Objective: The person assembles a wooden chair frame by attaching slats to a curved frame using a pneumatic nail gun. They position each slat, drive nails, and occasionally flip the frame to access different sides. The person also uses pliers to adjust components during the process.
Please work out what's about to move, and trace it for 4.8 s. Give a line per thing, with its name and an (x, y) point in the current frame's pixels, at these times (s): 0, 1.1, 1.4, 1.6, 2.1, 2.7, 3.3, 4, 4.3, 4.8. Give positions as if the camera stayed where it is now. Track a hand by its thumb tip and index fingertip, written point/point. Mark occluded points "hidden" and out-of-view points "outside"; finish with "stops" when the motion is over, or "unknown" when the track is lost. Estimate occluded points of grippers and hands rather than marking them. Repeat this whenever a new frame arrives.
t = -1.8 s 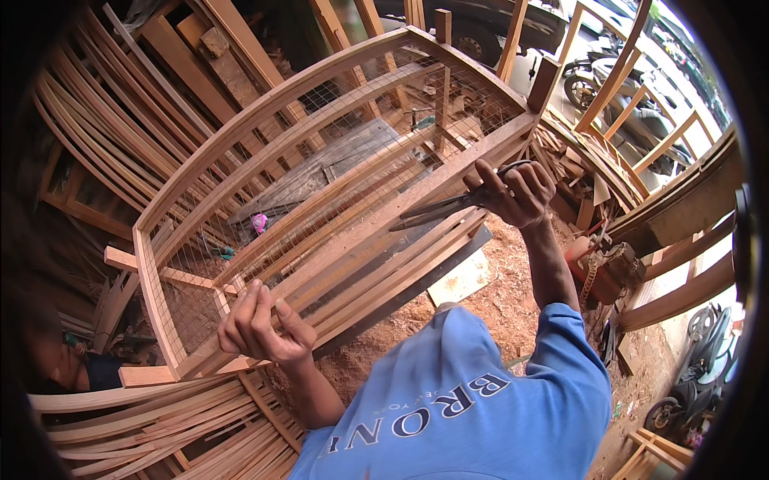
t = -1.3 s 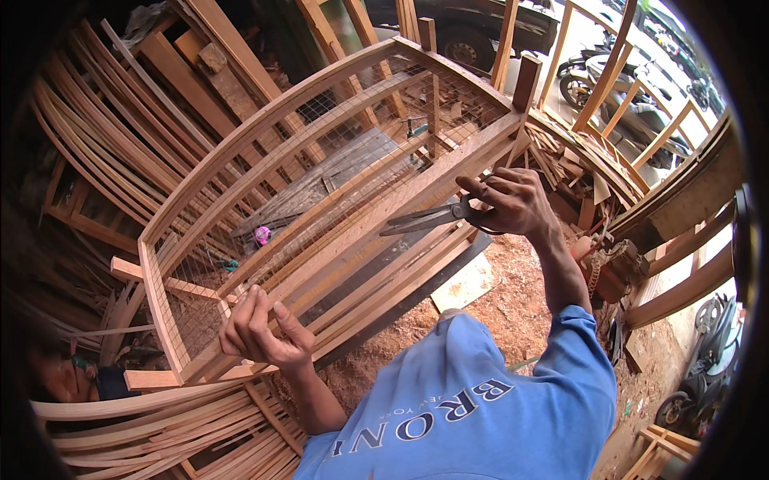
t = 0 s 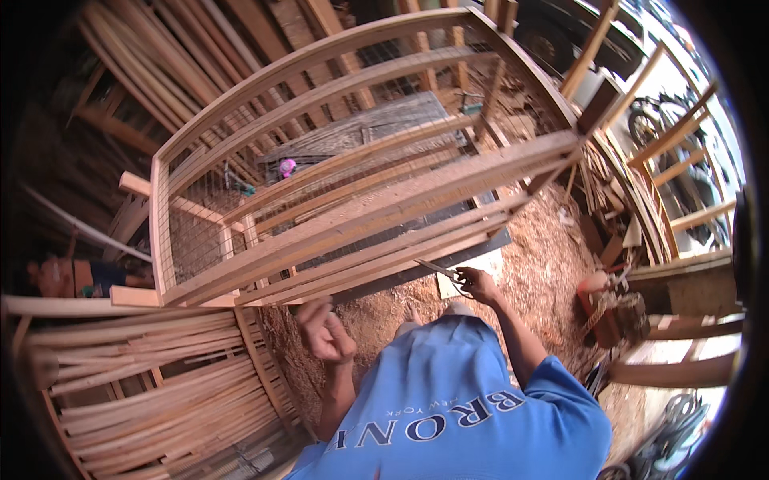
left hand: (332, 314)/(329, 306) (354, 376)/(355, 377) (337, 427)/(341, 424) (365, 446)/(369, 441) (377, 411)/(380, 407) outside outside outside outside outside
right hand: (462, 287)/(456, 270) (435, 294)/(429, 292) (344, 297)/(342, 296) (289, 334)/(290, 333) (285, 410)/(287, 407) (311, 469)/(313, 466) outside outside outside outside

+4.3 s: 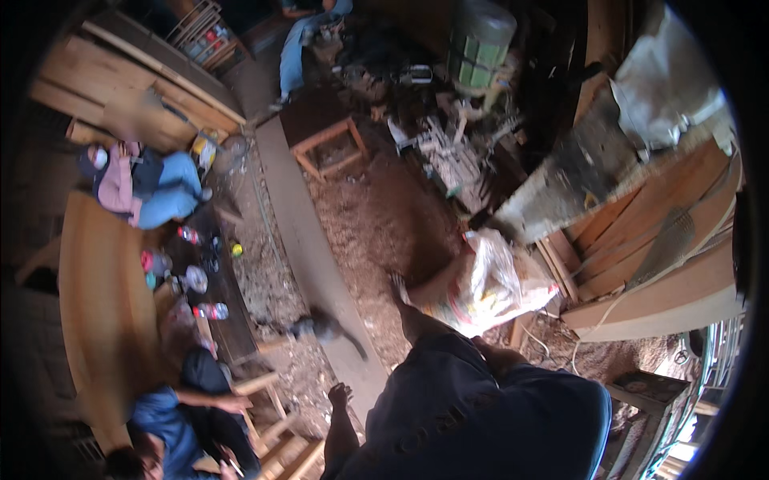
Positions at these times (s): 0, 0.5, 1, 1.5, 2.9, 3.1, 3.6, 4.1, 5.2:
pliers with dark olive handles: hidden hidden hidden hidden (369, 237) (372, 294) (395, 408) hidden (583, 442)
left hand: (344, 381)/(343, 379) (321, 277)/(321, 277) (276, 203)/(276, 205) (287, 141)/(289, 146) (354, 242)/(361, 243) (352, 300)/(359, 300) (396, 424)/(404, 420) outside unknown
right hand: (464, 347)/(466, 345) (406, 195)/(405, 195) (398, 139)/(396, 145) (409, 114)/(409, 119) (334, 222)/(354, 259) (331, 264)/(347, 319) (381, 389)/(378, 387) (419, 453)/(414, 451) (577, 446)/(573, 450)

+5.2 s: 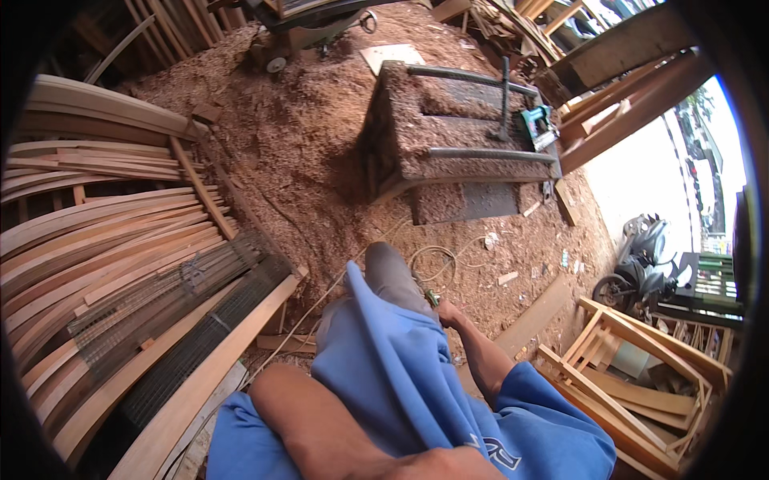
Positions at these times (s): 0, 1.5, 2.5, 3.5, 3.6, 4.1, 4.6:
pliers with dark olive handles: (431, 299) outside outside outside outside outside outside
left hand: outside (285, 9)/(288, 8) outside outside outside outside outside
right hand: (432, 318)/(438, 319) outside outside outside outside outside outside

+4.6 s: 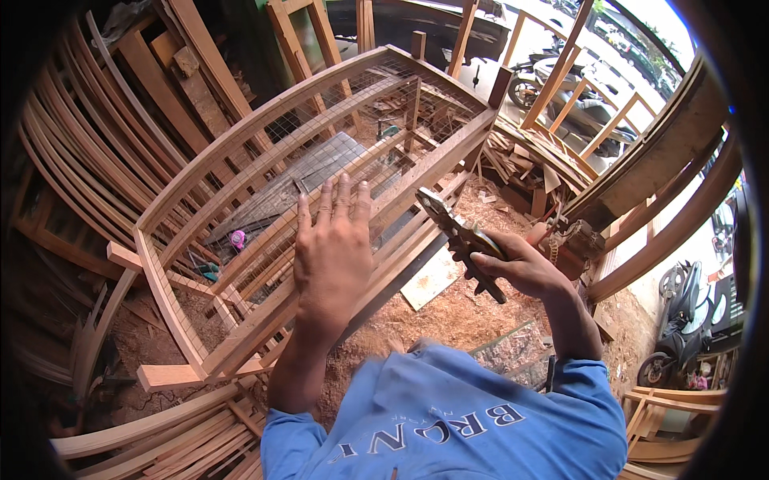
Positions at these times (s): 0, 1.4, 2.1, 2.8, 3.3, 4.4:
pliers with dark olive handles: (460, 235) (482, 183) (440, 236) (470, 177) (421, 242) (452, 233)
left hand: (365, 224)/(358, 182) (362, 226)/(363, 181) (349, 230)/(360, 183) (349, 237)/(354, 184) (337, 241)/(354, 185) (344, 232)/(354, 179)
right hand: (472, 257)/(463, 253) (509, 196)/(486, 186) (443, 268)/(442, 250) (495, 183)/(477, 182) (422, 267)/(414, 250) (446, 255)/(439, 238)

